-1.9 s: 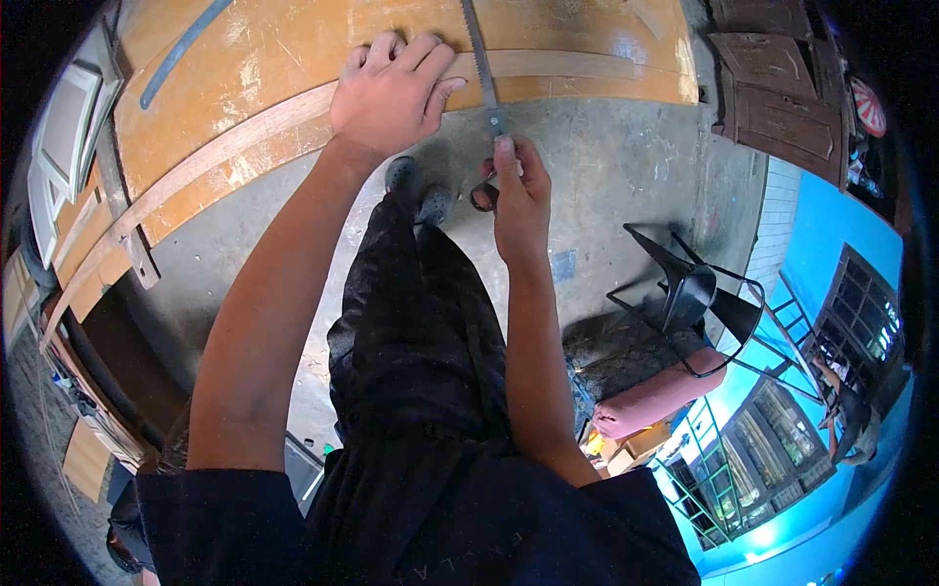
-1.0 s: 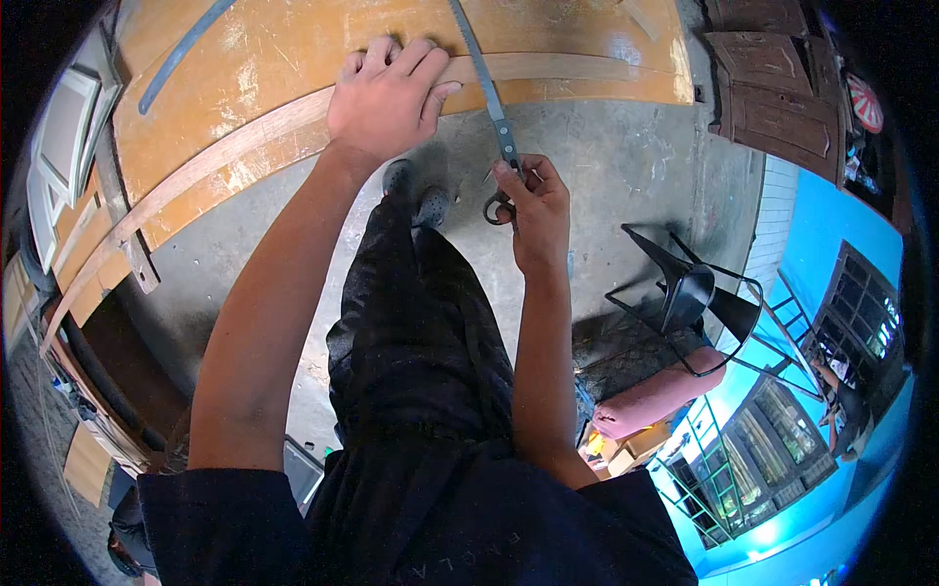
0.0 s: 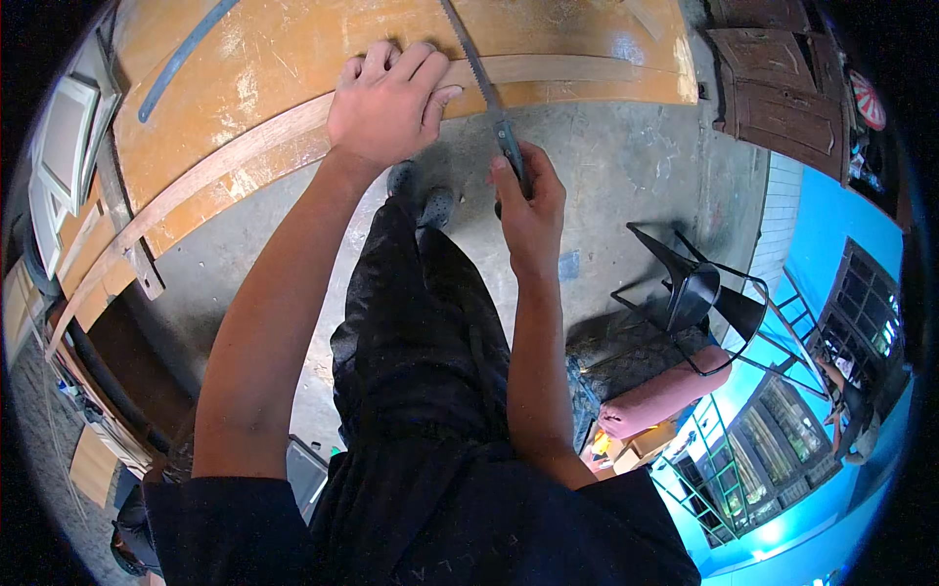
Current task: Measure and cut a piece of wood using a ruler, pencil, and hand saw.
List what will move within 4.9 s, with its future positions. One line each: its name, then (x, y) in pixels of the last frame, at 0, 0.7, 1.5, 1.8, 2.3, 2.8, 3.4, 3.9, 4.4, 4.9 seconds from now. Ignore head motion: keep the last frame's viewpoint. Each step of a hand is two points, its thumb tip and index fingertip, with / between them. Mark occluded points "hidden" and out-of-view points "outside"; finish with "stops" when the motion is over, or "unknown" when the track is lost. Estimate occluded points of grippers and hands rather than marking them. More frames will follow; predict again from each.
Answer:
narrow hand saw with black handle: (490, 97) (492, 101) (474, 115) (469, 120) (481, 154) (487, 167) (471, 168) (470, 171) (476, 169) (476, 152)
left hand: (449, 90)/(438, 61) (448, 88)/(439, 59) (446, 87)/(435, 59) (444, 90)/(433, 61) (447, 91)/(438, 61) (446, 88)/(440, 67) (442, 96)/(429, 69) (445, 98)/(423, 71) (448, 100)/(435, 75) (450, 105)/(439, 82)
right hand: (494, 163)/(499, 146) (519, 166)/(503, 148) (487, 166)/(468, 184) (475, 175)/(466, 199) (492, 234)/(478, 256) (498, 246)/(489, 271) (490, 243)/(477, 260) (480, 237)/(473, 250) (488, 232)/(482, 249) (484, 221)/(473, 239)

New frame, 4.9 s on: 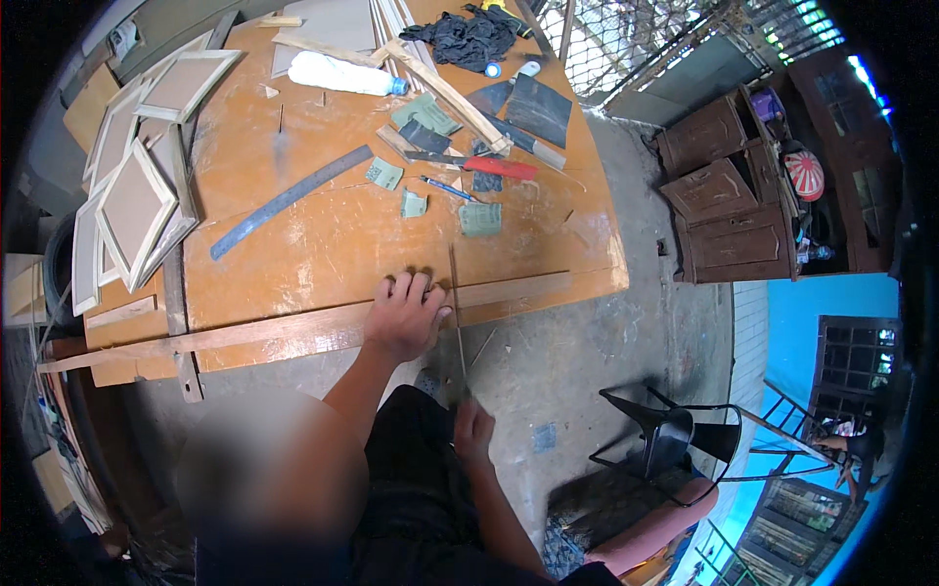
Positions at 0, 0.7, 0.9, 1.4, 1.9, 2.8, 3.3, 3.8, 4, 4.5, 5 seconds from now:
narrow hand saw with black handle: (461, 346) (460, 344) (457, 292) (458, 305) (468, 359) (465, 352) (470, 364) (469, 368) (457, 269) (461, 281) (460, 299)
right hand: (465, 399)/(457, 413) (466, 397)/(459, 413) (459, 353)/(448, 369) (460, 367)/(452, 384) (473, 412)/(462, 429) (474, 413)/(466, 426) (478, 419)/(468, 433) (476, 426)/(465, 439) (464, 328)/(455, 352) (469, 342)/(463, 363) (465, 356)/(460, 386)

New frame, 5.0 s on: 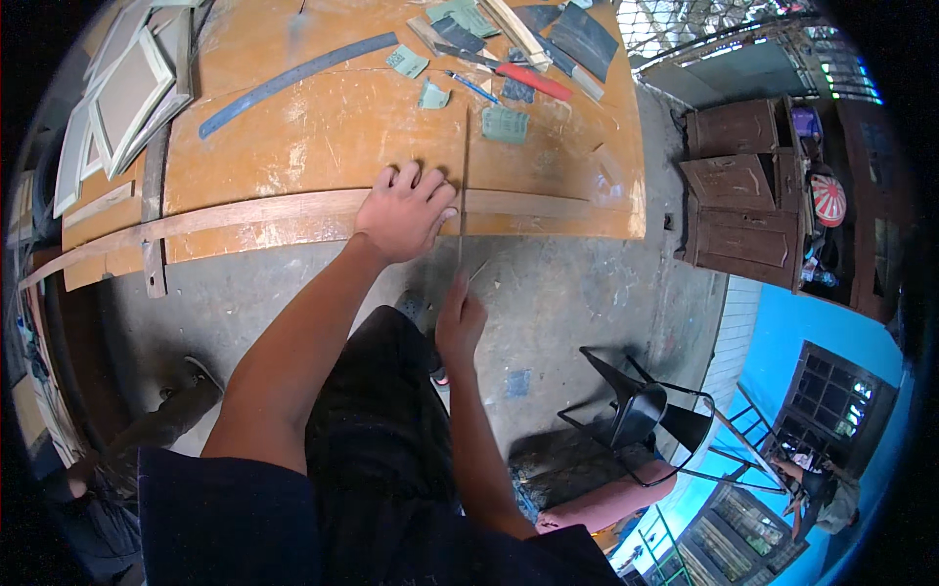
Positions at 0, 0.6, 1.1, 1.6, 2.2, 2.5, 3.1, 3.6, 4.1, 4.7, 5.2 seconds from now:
narrow hand saw with black handle: (464, 212) (471, 173) (475, 163) (475, 173) (470, 187) (463, 263) (469, 200) (470, 212) (450, 296) (473, 284) (472, 291)
right hand: (459, 275)/(447, 308) (469, 243)/(457, 272) (470, 234)/(460, 269) (472, 244)/(462, 274) (467, 249)/(457, 277) (464, 330)/(451, 357) (469, 262)/(457, 282) (470, 272)/(460, 308) (450, 367)/(441, 385) (472, 352)/(461, 379) (470, 359)/(456, 386)

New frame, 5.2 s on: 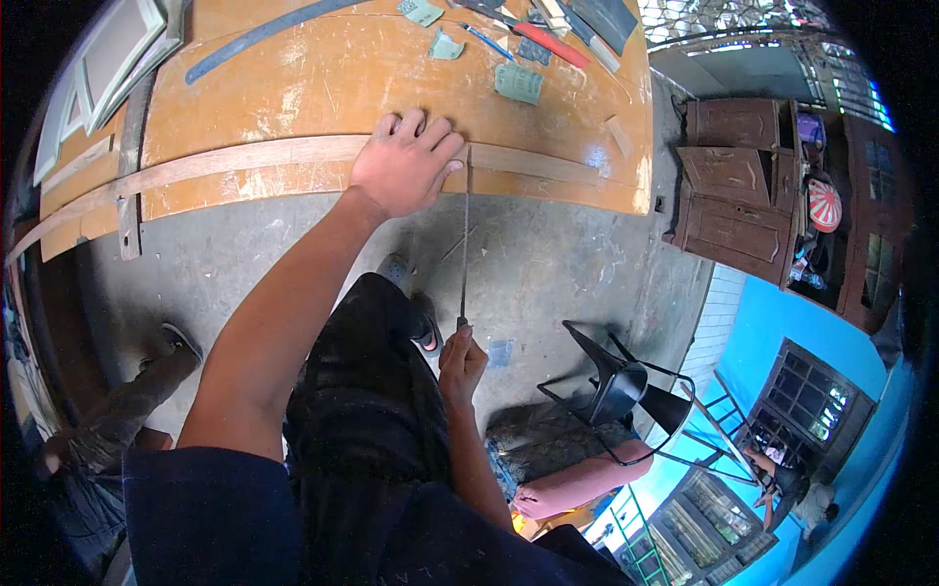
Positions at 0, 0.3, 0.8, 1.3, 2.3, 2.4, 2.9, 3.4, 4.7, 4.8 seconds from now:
narrow hand saw with black handle: (467, 255) (475, 150) (475, 152) (469, 181) (459, 198) (478, 133) (479, 130) (482, 127) (457, 249) (446, 240)
right hand: (462, 326)/(445, 354) (472, 210)/(457, 253) (470, 213)/(454, 245) (462, 247)/(447, 286) (451, 265)/(436, 290) (463, 210)/(448, 237) (467, 200)/(452, 227) (472, 203)/(457, 236) (448, 316)/(430, 334) (433, 299)/(421, 319)

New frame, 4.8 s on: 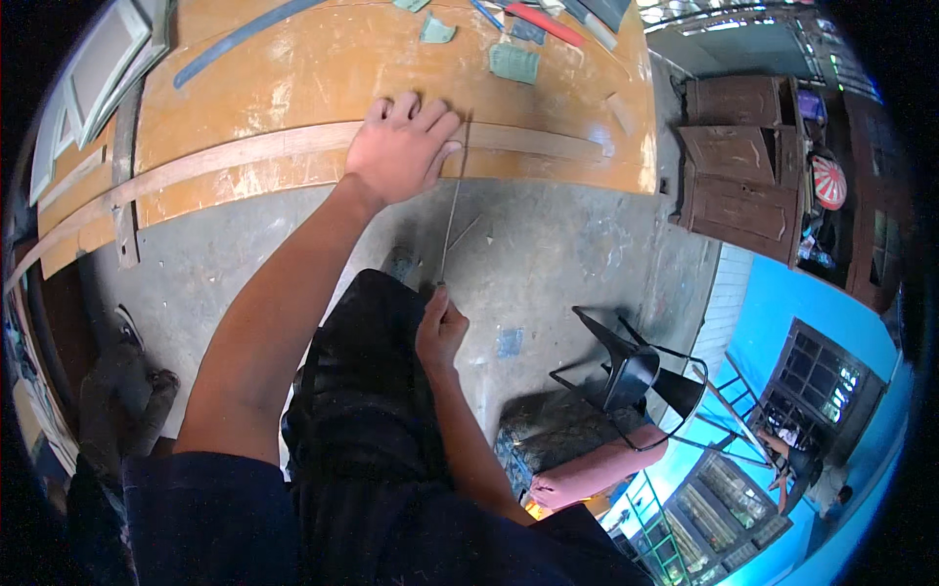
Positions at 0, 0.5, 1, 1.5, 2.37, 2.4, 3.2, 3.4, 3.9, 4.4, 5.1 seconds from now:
narrow hand saw with black handle: (449, 227) (465, 202) (462, 190) (467, 197) (473, 229) (476, 228) (476, 124) (465, 211) (463, 202) (459, 205) (474, 124)
right hand: (439, 288)/(428, 309) (467, 270)/(449, 307) (464, 261)/(450, 299) (464, 268)/(450, 307) (475, 278)/(459, 316) (475, 293)/(459, 330) (471, 192)/(453, 223) (458, 273)/(444, 298) (457, 275)/(441, 298) (457, 276)/(443, 297) (470, 196)/(453, 232)

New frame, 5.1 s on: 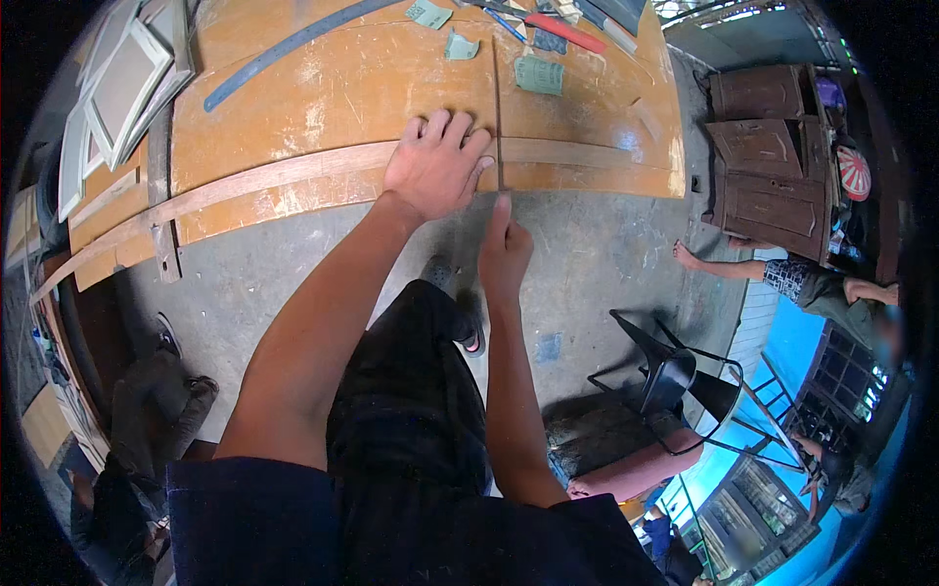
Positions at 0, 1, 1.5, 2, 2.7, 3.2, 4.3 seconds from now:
narrow hand saw with black handle: (499, 139) (494, 119) (495, 131) (494, 128) (496, 225) (496, 228) (491, 200)
right hand: (500, 210)/(485, 245) (495, 189)/(482, 218) (498, 191)/(485, 227) (497, 206)/(489, 245) (495, 288)/(483, 313) (498, 289)/(484, 316) (493, 262)/(485, 295)

